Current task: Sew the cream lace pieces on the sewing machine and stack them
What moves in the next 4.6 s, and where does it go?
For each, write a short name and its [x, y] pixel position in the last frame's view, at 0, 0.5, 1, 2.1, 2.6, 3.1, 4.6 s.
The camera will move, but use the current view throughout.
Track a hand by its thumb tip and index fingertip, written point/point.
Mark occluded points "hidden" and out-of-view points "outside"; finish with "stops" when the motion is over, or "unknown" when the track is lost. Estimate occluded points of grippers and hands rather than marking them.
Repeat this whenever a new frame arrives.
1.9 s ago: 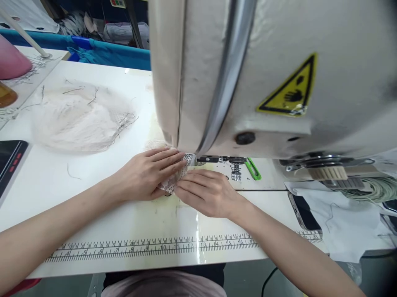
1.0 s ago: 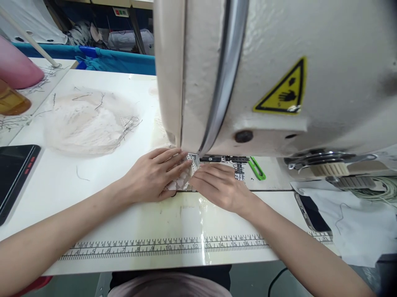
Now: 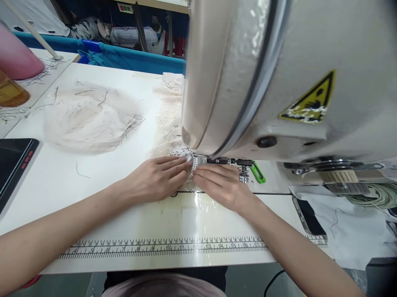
cream lace piece: [175, 160] [174, 155] [171, 151] [172, 149] [173, 146] [172, 144] [167, 143]
left hand: [184, 180]/[188, 176] [183, 173]/[186, 170] [182, 175]/[193, 165] [185, 171]/[191, 162] [185, 172]/[192, 161] [185, 172]/[192, 159] [93, 125]/[98, 132]

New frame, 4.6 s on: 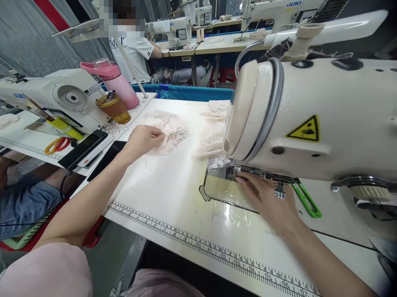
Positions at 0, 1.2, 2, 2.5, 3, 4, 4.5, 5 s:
cream lace piece: [167, 134] [207, 210] [213, 195] [215, 195] [216, 194] [220, 185] [218, 177] [218, 175]
left hand: [164, 136]/[164, 141] [213, 170]/[207, 177] [230, 193]/[234, 178] [229, 191]/[234, 176] [229, 191]/[235, 175] [219, 209]/[219, 195] [218, 193]/[219, 197] [218, 195]/[227, 194]
right hand: [243, 182]/[237, 176] [247, 177]/[241, 173] [244, 184]/[231, 177] [244, 184]/[231, 175] [249, 184]/[234, 176] [235, 200]/[231, 202] [233, 200]/[226, 200] [234, 197]/[228, 196]

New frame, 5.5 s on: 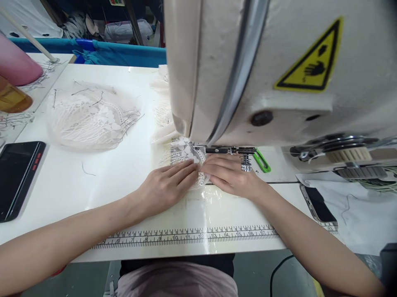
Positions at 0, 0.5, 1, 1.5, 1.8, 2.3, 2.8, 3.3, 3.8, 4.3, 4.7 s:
cream lace piece: [181, 160] [177, 157] [176, 157] [175, 155] [176, 154] [175, 152] [173, 151] [172, 149] [173, 149] [174, 148] [177, 149]
left hand: [190, 181]/[199, 173] [182, 176]/[185, 174] [180, 171]/[186, 166] [185, 174]/[195, 160] [186, 173]/[198, 161] [189, 171]/[199, 160] [183, 168]/[189, 163] [183, 170]/[192, 158] [184, 171]/[191, 158] [187, 172]/[194, 158] [187, 173]/[196, 157]
right hand: [209, 171]/[200, 171] [199, 175]/[191, 176] [202, 171]/[191, 172] [205, 165]/[197, 167] [206, 163]/[200, 164] [206, 159]/[199, 159] [203, 164]/[193, 162] [199, 166]/[192, 170] [204, 165]/[198, 168] [207, 163]/[199, 164] [207, 163]/[202, 159]

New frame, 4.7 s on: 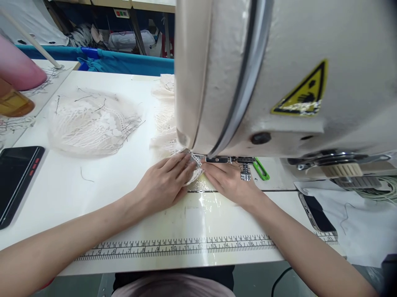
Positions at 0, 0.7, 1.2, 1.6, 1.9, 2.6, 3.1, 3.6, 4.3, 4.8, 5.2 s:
cream lace piece: [177, 156] [174, 154] [173, 150] [172, 148] [171, 146] [173, 144] [173, 145] [171, 144] [170, 143] [170, 142] [171, 138]
left hand: [186, 180]/[195, 164] [180, 178]/[191, 166] [181, 174]/[189, 163] [181, 175]/[191, 165] [183, 174]/[191, 164] [187, 176]/[194, 164] [186, 176]/[195, 164] [187, 176]/[191, 162] [188, 174]/[189, 159] [187, 171]/[188, 156] unknown
right hand: [207, 170]/[202, 166] [205, 171]/[195, 168] [206, 171]/[194, 172] [205, 171]/[193, 172] [205, 170]/[194, 170] [203, 166]/[197, 164] [204, 167]/[198, 161] [198, 175]/[195, 166] [197, 175]/[194, 162] [205, 166]/[204, 162] [213, 177]/[202, 164]

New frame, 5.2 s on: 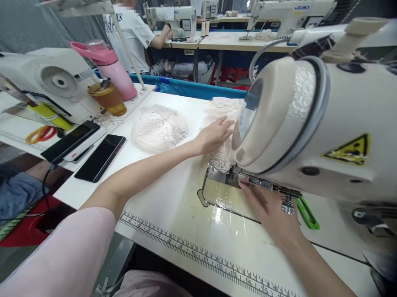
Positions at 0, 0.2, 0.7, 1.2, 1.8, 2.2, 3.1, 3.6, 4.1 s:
cream lace piece: [160, 128] [160, 128] [190, 189] [199, 203] [208, 191] [208, 190] [205, 186] [211, 181] [212, 179]
right hand: [246, 200]/[237, 183] [245, 203]/[236, 187] [243, 190]/[237, 180] [243, 199]/[227, 197] [243, 195]/[231, 191] [244, 195]/[231, 190] [245, 196]/[230, 190] [236, 197]/[227, 194] [239, 192]/[230, 195]

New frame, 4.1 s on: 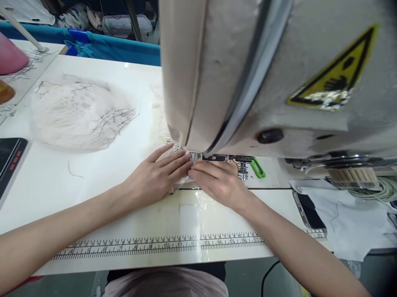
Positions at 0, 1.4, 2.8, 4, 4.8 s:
left hand: [177, 174]/[192, 163] [180, 173]/[193, 163] [185, 176]/[186, 160] [180, 174]/[189, 165] [172, 174]/[174, 175]
right hand: [202, 169]/[193, 174] [203, 169]/[193, 167] [201, 168]/[195, 167] [205, 164]/[192, 158] [193, 174]/[189, 176]

